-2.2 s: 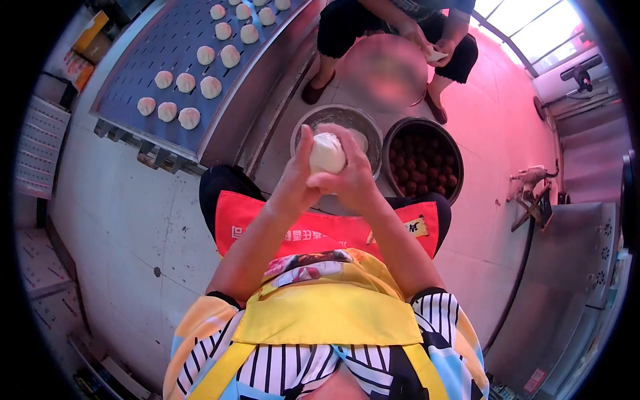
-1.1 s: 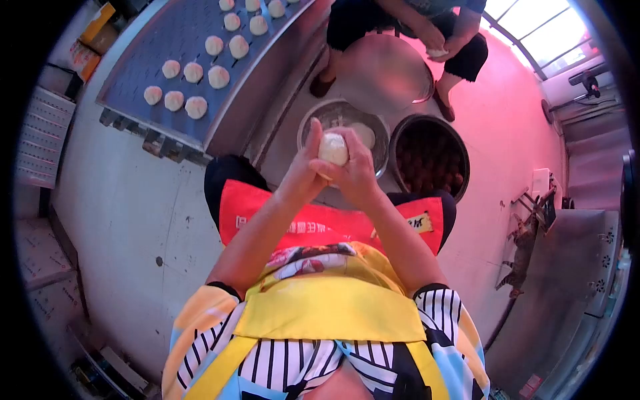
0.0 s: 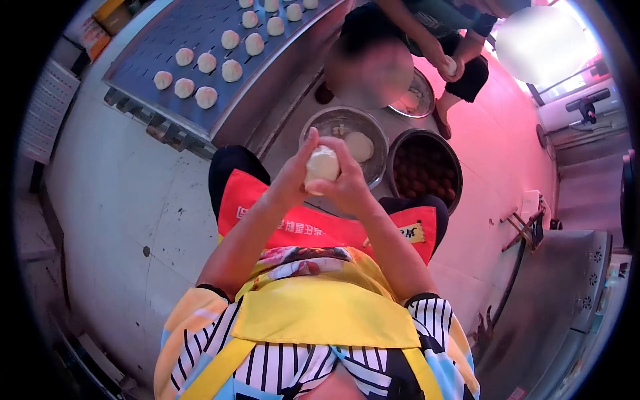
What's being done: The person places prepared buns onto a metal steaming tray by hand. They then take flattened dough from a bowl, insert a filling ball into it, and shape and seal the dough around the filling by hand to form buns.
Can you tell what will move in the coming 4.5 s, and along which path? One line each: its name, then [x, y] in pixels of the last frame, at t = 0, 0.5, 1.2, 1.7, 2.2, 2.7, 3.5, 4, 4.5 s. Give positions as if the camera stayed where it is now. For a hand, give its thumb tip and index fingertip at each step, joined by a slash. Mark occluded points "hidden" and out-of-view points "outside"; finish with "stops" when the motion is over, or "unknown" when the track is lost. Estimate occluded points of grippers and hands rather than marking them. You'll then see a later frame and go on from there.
white pleated bun: [321, 167] [316, 146] [280, 144] [233, 123] [200, 32] stops
left hand: [303, 133]/[333, 150] [295, 123]/[322, 134] [248, 127]/[285, 130] [216, 110]/[241, 103] [172, 109]/[187, 100] [168, 105]/[182, 103] stops
right hand: [302, 187]/[319, 144] [304, 160]/[310, 127] [266, 164]/[275, 123] [240, 136]/[223, 112] [201, 35]/[198, 27] [206, 39]/[198, 36] [202, 43]/[200, 35] [200, 41]/[200, 33] [187, 27]/[188, 7]

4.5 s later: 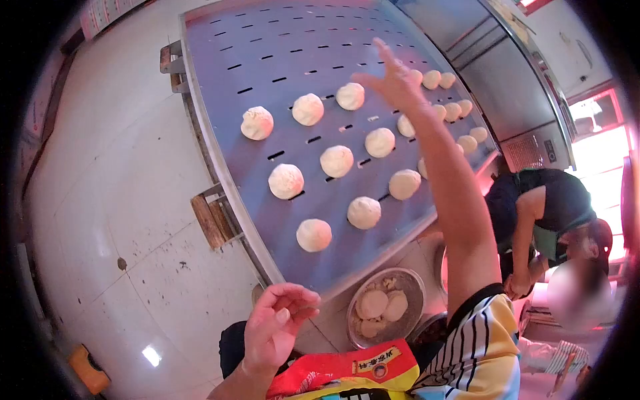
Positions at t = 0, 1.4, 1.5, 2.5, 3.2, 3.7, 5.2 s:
white dough wrapper: [371, 327] [365, 326] [364, 327] [425, 362] [430, 370] [423, 351] [436, 397]
dark red filling ball: hidden hidden hidden hidden hidden [432, 373] [435, 393]
left hand: [282, 309]/[297, 290] [430, 313]/[430, 310] [433, 312]/[432, 308] [430, 345]/[427, 335] [436, 360]/[441, 358] [432, 340]/[431, 339] [438, 392]/[442, 380]
right hand: [356, 81]/[378, 45] [371, 324]/[378, 325] [371, 324]/[377, 326] [435, 367]/[433, 356] [429, 372]/[427, 367] [433, 371]/[435, 372] [437, 399]/[448, 390]

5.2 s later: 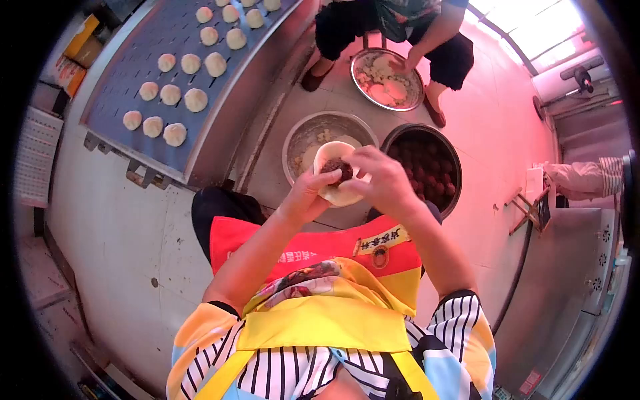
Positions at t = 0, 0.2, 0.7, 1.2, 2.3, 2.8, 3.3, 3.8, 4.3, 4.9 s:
white dough wrapper: [338, 174] [328, 186] [322, 201] [326, 202] [325, 201] [326, 196] [327, 197] [325, 197] [323, 190] [324, 198]
dark red filling ball: [336, 171] [322, 184] [323, 192] [329, 194] [328, 197] [327, 195] [325, 198] [322, 198] [323, 185] hidden
left hand: [332, 166]/[346, 156] [320, 183]/[329, 166] [326, 195]/[332, 175] [327, 188]/[334, 172] [334, 185]/[339, 170] [324, 188]/[332, 173] [328, 188]/[336, 178] [322, 187]/[328, 178] [321, 184]/[325, 171] [317, 182]/[332, 179]
right hand: [351, 180]/[350, 158] [354, 165]/[353, 165] [339, 176]/[342, 176] [345, 182]/[346, 177] [345, 192]/[347, 186] [342, 195]/[345, 191] [338, 198]/[338, 191] [333, 198]/[335, 191] [333, 194]/[338, 187] [337, 194]/[338, 185]

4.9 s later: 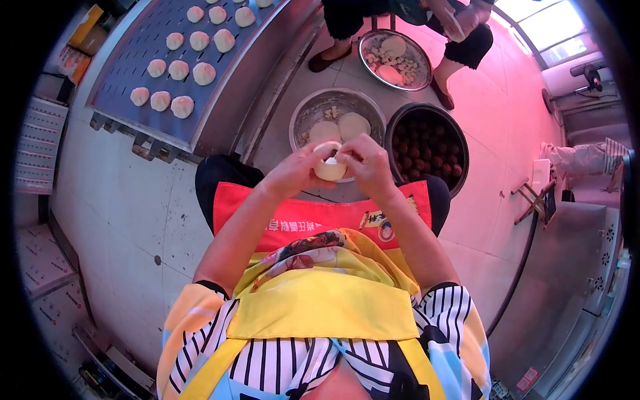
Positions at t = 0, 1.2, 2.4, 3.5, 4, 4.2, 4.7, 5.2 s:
left hand: [323, 145]/[338, 145] [304, 128]/[333, 145] [311, 134]/[332, 152] [311, 130]/[335, 140] [321, 137]/[342, 146] [325, 135]/[343, 143] [322, 135]/[344, 145] [322, 141]/[342, 149]
right hand: [343, 158]/[343, 150] [330, 160]/[331, 153] [316, 164]/[325, 138] [309, 159]/[314, 145] [313, 155]/[312, 141] [314, 155]/[313, 140] [318, 152]/[316, 141] [316, 159]/[315, 153]

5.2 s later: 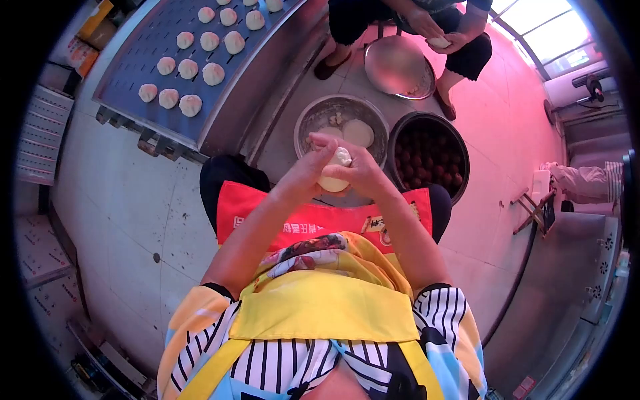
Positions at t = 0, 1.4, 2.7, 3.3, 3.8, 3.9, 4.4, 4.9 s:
white dough wrapper: [335, 172] [329, 159] [333, 138] [342, 145] [342, 149] [345, 144] [333, 149] [327, 147]
left hand: [329, 144]/[348, 153] [317, 130]/[337, 139] [341, 149]/[340, 128] [313, 115]/[353, 132] [317, 115]/[350, 149] [315, 110]/[352, 134] [311, 115]/[346, 137] [299, 115]/[342, 132]
right hand: [324, 161]/[322, 156] [332, 158]/[340, 139] [382, 98]/[379, 112] [325, 164]/[341, 126] [331, 164]/[337, 129] [321, 161]/[336, 127] [316, 158]/[330, 124] [309, 162]/[326, 119]

